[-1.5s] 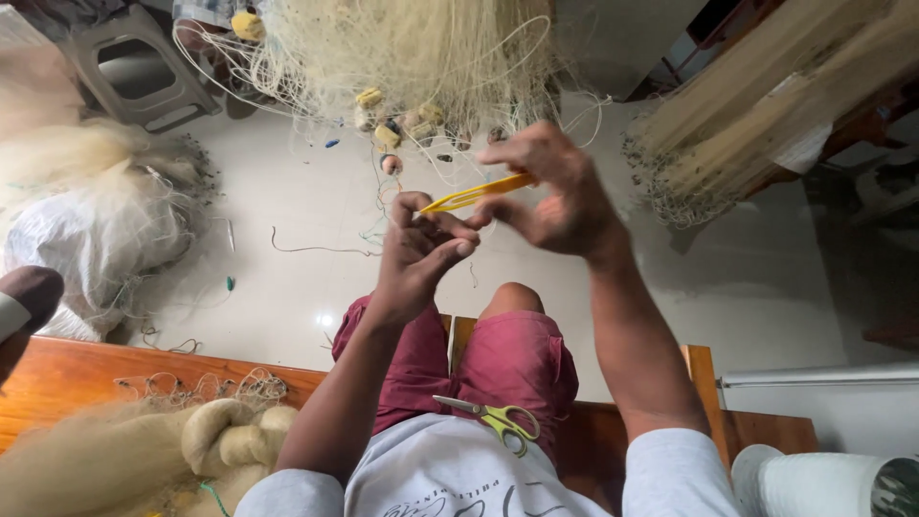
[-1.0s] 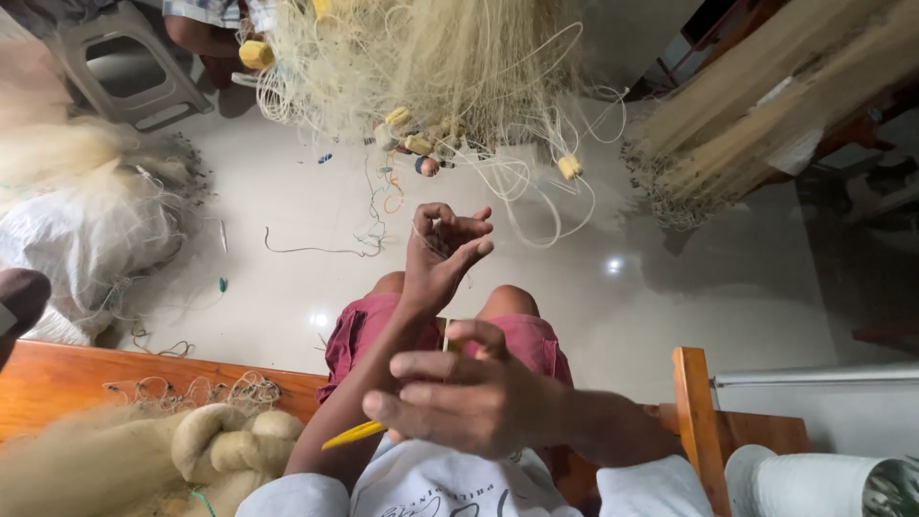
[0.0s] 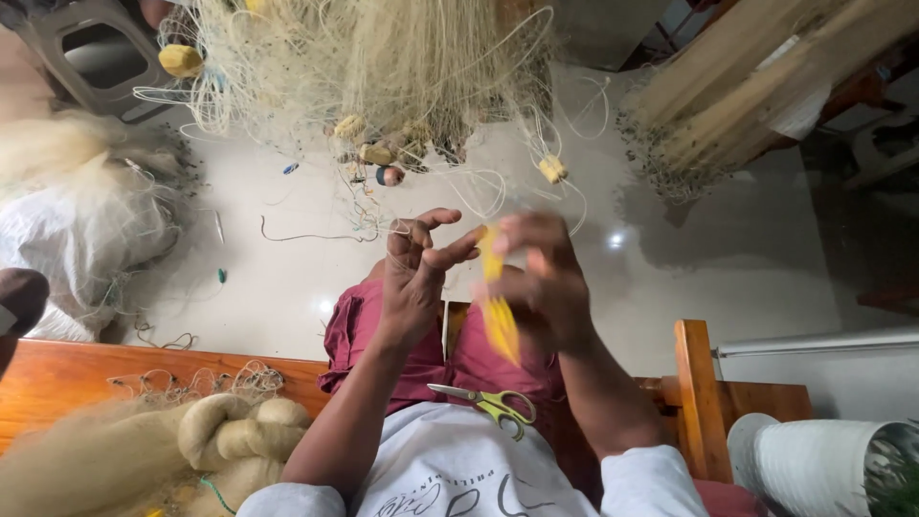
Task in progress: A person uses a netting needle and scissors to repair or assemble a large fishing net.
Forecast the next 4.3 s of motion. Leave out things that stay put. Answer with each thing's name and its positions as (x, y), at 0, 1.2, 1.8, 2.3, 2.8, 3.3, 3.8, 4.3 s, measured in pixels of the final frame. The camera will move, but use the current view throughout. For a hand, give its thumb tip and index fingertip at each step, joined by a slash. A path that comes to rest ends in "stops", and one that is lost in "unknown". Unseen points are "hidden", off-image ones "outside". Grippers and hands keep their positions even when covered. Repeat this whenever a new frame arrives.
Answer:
yellow plastic netting needle: (497, 302) (464, 359) (499, 392) (504, 249) (492, 210) (494, 188) (518, 373) (497, 220)
pale nylon fishing net with floats: (388, 72) (409, 78) (410, 98) (384, 92) (385, 58) (393, 41) (409, 61) (390, 85)
left hand: (429, 251)/(426, 246) (433, 229)/(412, 231) (442, 254)/(424, 257) (397, 245)/(402, 258) (403, 210)/(414, 219) (414, 178)/(421, 183) (462, 211)/(428, 202) (404, 216)/(416, 227)
right hand: (478, 302)/(483, 296) (447, 352)/(432, 339) (460, 386)/(442, 379) (505, 251)/(488, 219) (493, 203)/(490, 203) (500, 183)/(503, 166) (521, 387)/(503, 356) (494, 220)/(490, 217)

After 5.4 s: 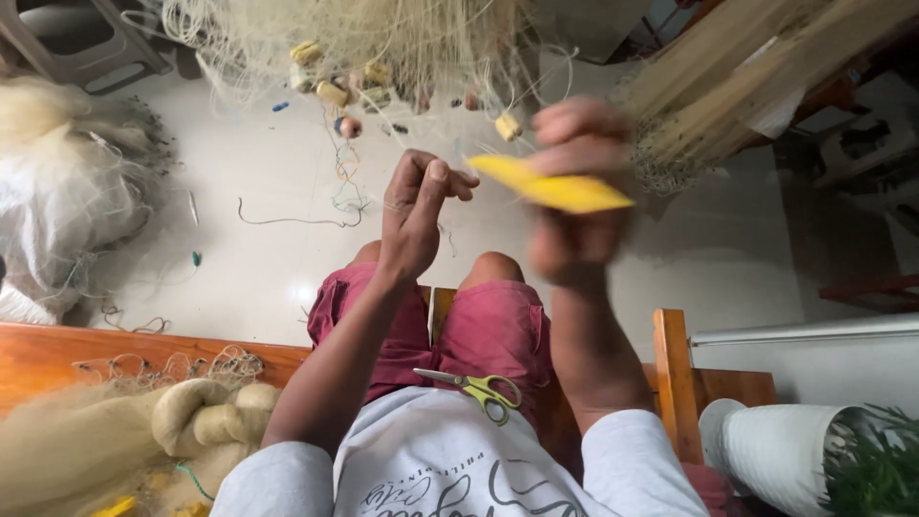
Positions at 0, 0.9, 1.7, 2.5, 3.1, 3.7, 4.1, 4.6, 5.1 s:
yellow plastic netting needle: (553, 185) (495, 339) (497, 256) (504, 235) (499, 235) (547, 289) (523, 311) (480, 339) (529, 305)
pale nylon fishing net with floats: (373, 40) (411, 56) (397, 66) (392, 38) (385, 35) (366, 45) (337, 35) (334, 18) (368, 30)
left hand: (439, 166)/(451, 181) (413, 183)/(422, 192) (443, 254)/(459, 239) (384, 204)/(401, 192) (304, 194)/(328, 188) (263, 219)/(289, 219) (314, 186)/(269, 218) (291, 174)/(261, 195) (297, 187)/(280, 176)
right hand: (522, 194)/(536, 173) (498, 350)/(484, 341) (462, 280)/(471, 236) (467, 236)/(464, 245) (472, 251)/(462, 247) (562, 296)/(544, 281) (534, 310)/(525, 294) (487, 339)/(475, 333) (539, 306)/(528, 294)

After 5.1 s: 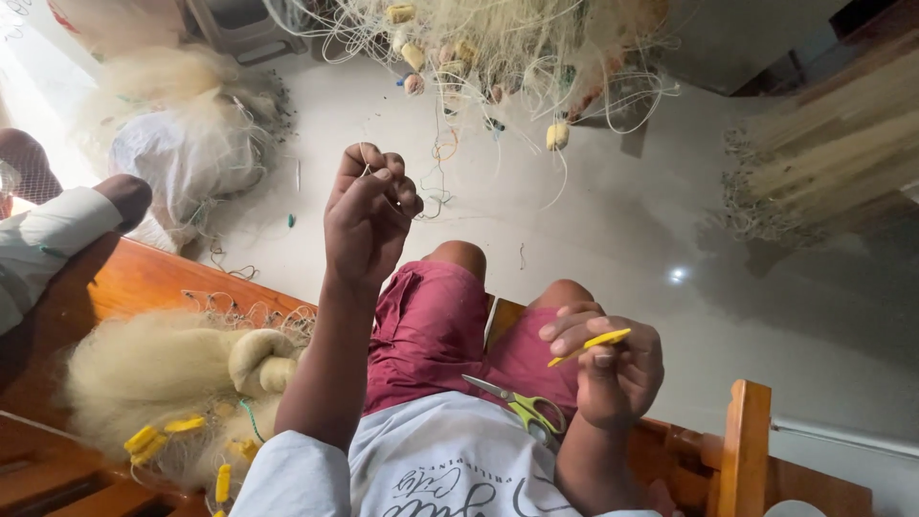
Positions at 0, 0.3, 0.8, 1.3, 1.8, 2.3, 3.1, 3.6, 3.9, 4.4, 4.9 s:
yellow plastic netting needle: (592, 345) (588, 344) (549, 339) (524, 349) (512, 351) (488, 242) (489, 256) (478, 249) (472, 252) (467, 257) (465, 263)
green-handled scissors: (517, 402) (517, 402) (517, 402) (517, 402) (517, 402) (517, 402) (518, 406) (524, 405) (619, 381) (530, 266) (526, 267)
pale nylon fishing net with floats: (488, 40) (493, 43) (503, 50) (498, 49) (471, 34) (487, 37) (508, 51) (500, 49) (485, 56) (463, 48) (470, 56)
left hand: (390, 180)/(377, 167) (404, 165)/(405, 149) (384, 166)/(405, 162) (377, 190)/(383, 196) (419, 197)/(389, 199) (473, 229)/(437, 217) (451, 196)/(453, 194) (470, 194)/(475, 184) (452, 196)/(455, 191) (453, 206)/(453, 201) (455, 215)/(455, 210)
right hand: (603, 349)/(593, 333) (600, 348)/(588, 335) (555, 341)/(546, 324) (529, 356)/(515, 345) (515, 360)/(505, 343) (494, 250)/(518, 220) (546, 418)/(544, 411) (543, 426)/(536, 393) (623, 392)/(611, 359) (545, 302)/(524, 247) (542, 307)/(522, 251)

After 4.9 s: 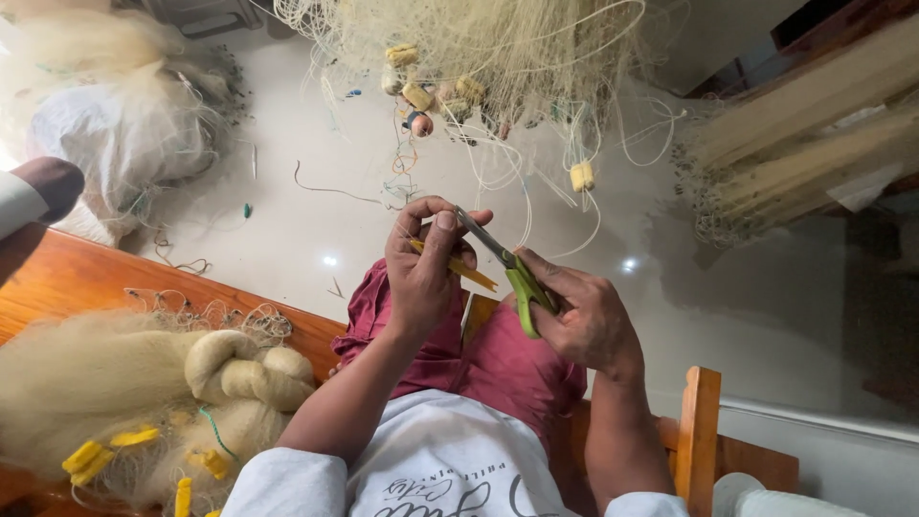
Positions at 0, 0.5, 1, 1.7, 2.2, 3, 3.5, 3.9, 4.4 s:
yellow plastic netting needle: (457, 266) (462, 269) (465, 270) (484, 259) (500, 260) (614, 299) (582, 297) (507, 313) (478, 295)
green-handled scissors: (515, 269) (522, 272) (525, 274) (526, 289) (529, 275) (650, 309) (612, 316) (540, 331) (519, 325)
pale nylon fishing net with floats: (467, 50) (489, 56) (495, 56) (480, 50) (488, 46) (513, 57) (527, 58) (520, 62) (513, 57)
left hand: (447, 216)/(446, 210) (453, 219)/(451, 214) (456, 218)/(455, 212) (477, 209)/(476, 203) (455, 204)/(483, 184) (429, 205)/(433, 183) (480, 238)/(486, 223) (482, 245)/(503, 230) (466, 246)/(472, 246)
right hand: (532, 309)/(514, 253) (536, 313)/(520, 257) (537, 310)/(517, 252) (492, 298)/(525, 259) (504, 283)/(535, 250) (598, 314)/(645, 292) (569, 323)/(613, 302) (509, 332)/(543, 304) (490, 325)/(522, 298)

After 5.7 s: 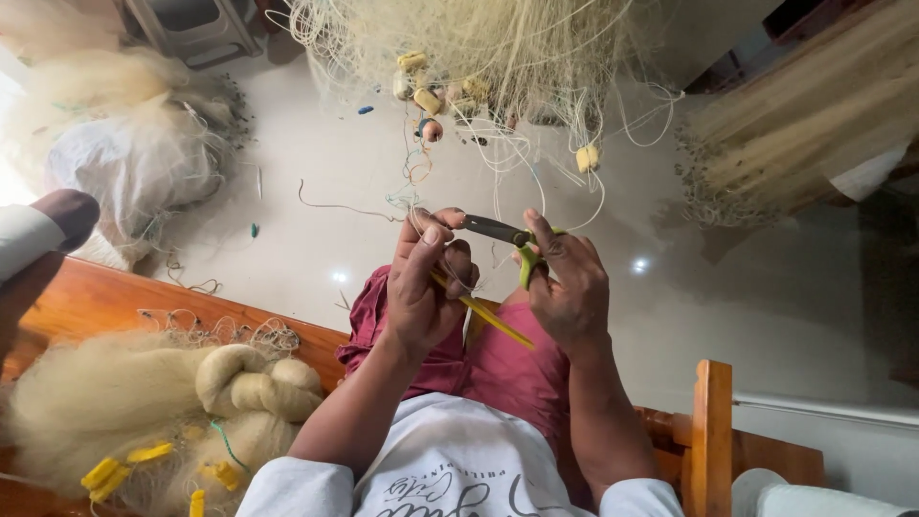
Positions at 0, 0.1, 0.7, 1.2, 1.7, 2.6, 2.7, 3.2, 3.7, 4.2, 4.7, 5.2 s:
yellow plastic netting needle: (482, 310) (481, 309) (484, 310) (488, 317) (493, 327) (498, 335) (499, 335) (491, 321) (477, 299) (483, 300) (490, 303) (495, 315)
green-handled scissors: (523, 240) (525, 240) (534, 235) (523, 234) (522, 235) (525, 239) (525, 239) (542, 241) (539, 270) (530, 268) (542, 265) (556, 276)
pale nylon fishing net with floats: (467, 50) (465, 52) (453, 48) (445, 44) (457, 43) (480, 57) (481, 58) (483, 58) (482, 54) (491, 63) (493, 66) (496, 86)
left hand: (433, 235)/(437, 237) (436, 236)/(442, 237) (433, 242)/(440, 242) (432, 244)/(439, 242) (442, 247)/(452, 249) (453, 255)/(463, 258) (453, 254)/(463, 259) (452, 243)/(461, 251) (461, 233)/(468, 238) (469, 237)/(479, 240) (476, 237)/(490, 240) (497, 253)/(508, 256)
right hand: (514, 249)/(529, 214) (515, 249)/(531, 214) (528, 242)/(549, 211) (519, 240)/(538, 211) (517, 239)/(537, 210) (526, 241)/(544, 217) (526, 239)/(544, 215) (527, 247)/(554, 213) (532, 289)/(538, 244) (533, 285)/(531, 241) (534, 282)/(545, 235) (543, 291)/(557, 246)

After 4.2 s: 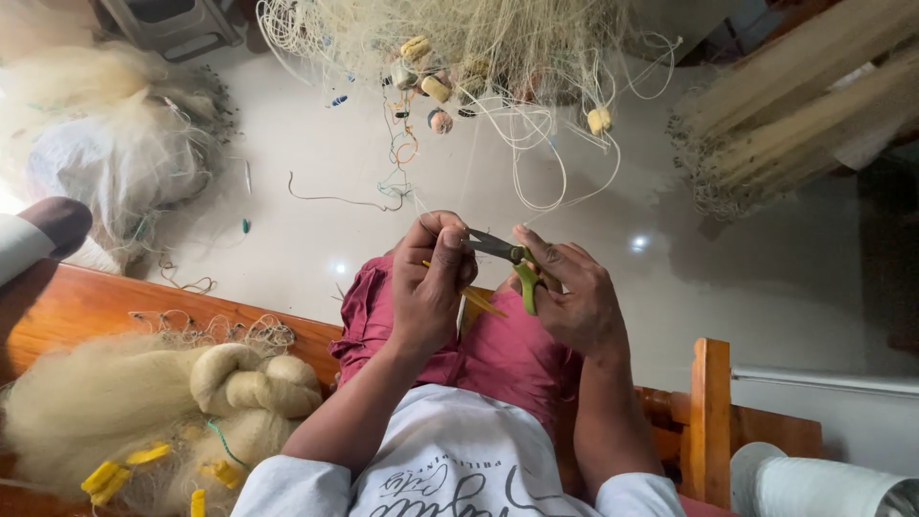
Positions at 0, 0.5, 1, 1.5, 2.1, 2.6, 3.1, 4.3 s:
yellow plastic netting needle: (470, 294) (477, 297) (483, 309) (497, 310) (512, 305) (498, 290) (495, 281) (513, 299)
green-handled scissors: (518, 258) (531, 255) (545, 266) (579, 296) (568, 305) (571, 301) (571, 298) (604, 266)
pale nylon fishing net with floats: (467, 43) (469, 46) (474, 68) (480, 71) (476, 77) (473, 84) (481, 89) (486, 88)
left hand: (452, 229)/(463, 233) (460, 229)/(475, 232) (483, 245)/(494, 247) (494, 252)/(503, 255) (521, 262)/(528, 262) (520, 259)/(526, 257) (517, 253)/(524, 257) (474, 226)/(504, 206)
right hand: (522, 276)/(519, 231) (524, 273)/(533, 225) (533, 282)/(545, 235) (555, 318)/(587, 262) (543, 321)/(565, 267) (552, 320)/(570, 268) (573, 314)/(570, 262) (561, 270)/(598, 235)

